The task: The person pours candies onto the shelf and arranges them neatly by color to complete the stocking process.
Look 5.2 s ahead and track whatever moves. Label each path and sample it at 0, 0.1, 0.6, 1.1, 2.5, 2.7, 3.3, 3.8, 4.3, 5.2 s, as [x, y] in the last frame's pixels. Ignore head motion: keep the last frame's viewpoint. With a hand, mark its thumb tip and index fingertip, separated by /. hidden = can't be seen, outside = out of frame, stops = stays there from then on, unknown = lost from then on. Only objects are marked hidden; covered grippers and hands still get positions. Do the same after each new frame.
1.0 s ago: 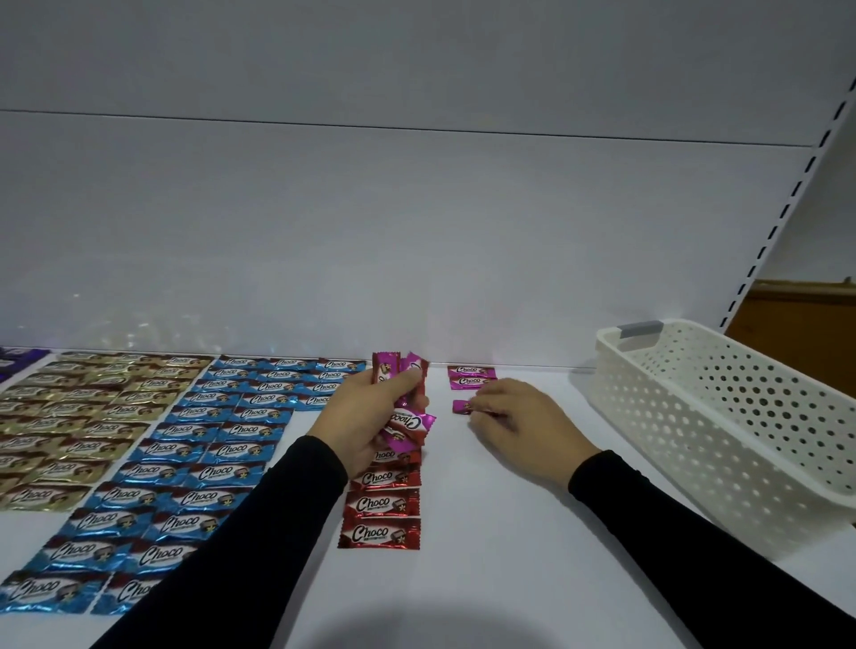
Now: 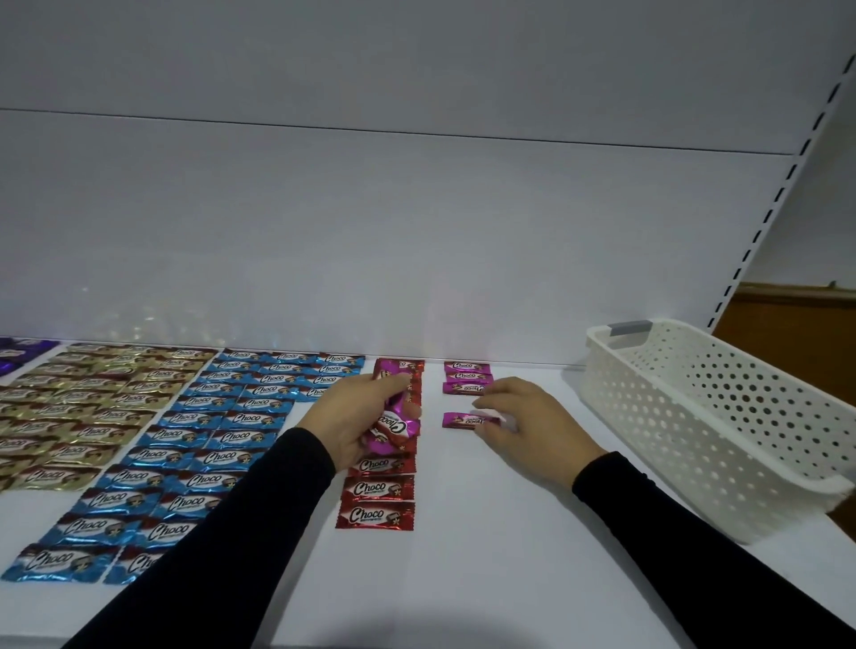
bunch of pink Choco candies: [395, 415] [396, 414] [403, 415] [404, 386] [384, 396] [385, 398] [393, 384] [377, 387] [394, 401] [399, 421]
pink Choco candy: [464, 420] [464, 421] [460, 401] hidden [470, 403] stops
pink Choco candy: hidden hidden hidden [436, 420] [457, 413] [455, 412] [475, 418] stops
pink Choco candy: hidden hidden hidden hidden hidden hidden [445, 441] [476, 444] [465, 431] [476, 440]
left hand: [411, 381]/[411, 392] [413, 377]/[415, 391] [420, 381]/[418, 393] [418, 368]/[423, 383] [392, 361]/[397, 370] [392, 364]/[400, 372] [402, 374]/[410, 376] [386, 379]/[386, 374] [404, 398]/[400, 394] [417, 416]/[425, 417]
right hand: [477, 419]/[473, 406] [474, 426]/[466, 417] [464, 419]/[483, 432] [449, 415]/[451, 412] [456, 433]/[478, 447] [458, 419]/[449, 418] [467, 458]/[460, 445] [496, 446]/[487, 444] [467, 454]/[499, 473] [496, 451]/[486, 458]

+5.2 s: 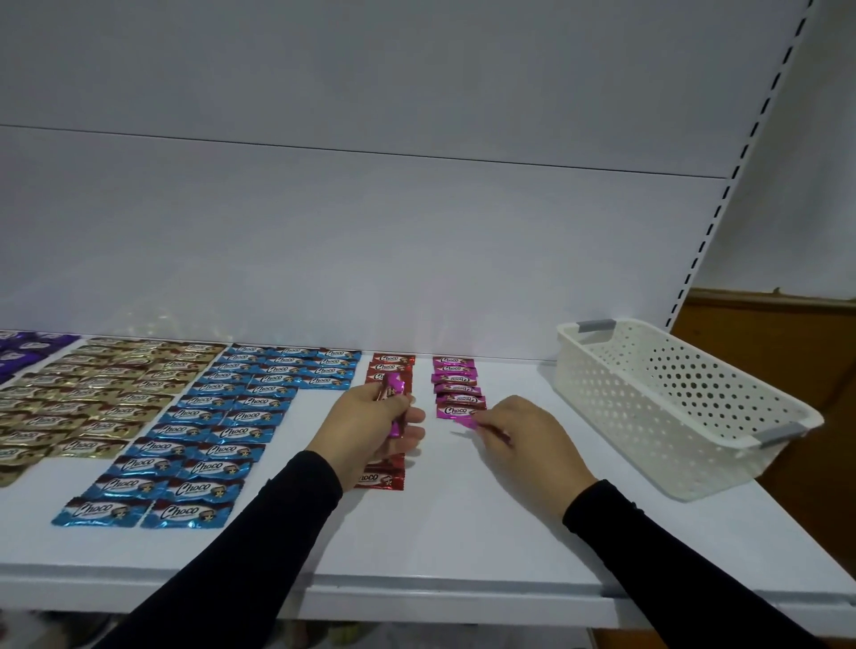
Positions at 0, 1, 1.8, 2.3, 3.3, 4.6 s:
pink Choco candy: hidden [437, 422] [468, 457] [455, 443] stops
pink Choco candy: hidden [414, 409] [405, 411] [403, 409] [421, 427] [458, 470]
left hand: [407, 394]/[415, 396] [431, 424]/[436, 419] [413, 424]/[405, 406] [413, 420]/[406, 400] [426, 434]/[433, 414] [385, 504]/[346, 435]
right hand: [475, 426]/[467, 432] [456, 414]/[448, 429] [475, 441]/[468, 444] [458, 462]/[490, 480] [468, 424]/[457, 416] [456, 496]/[459, 484]

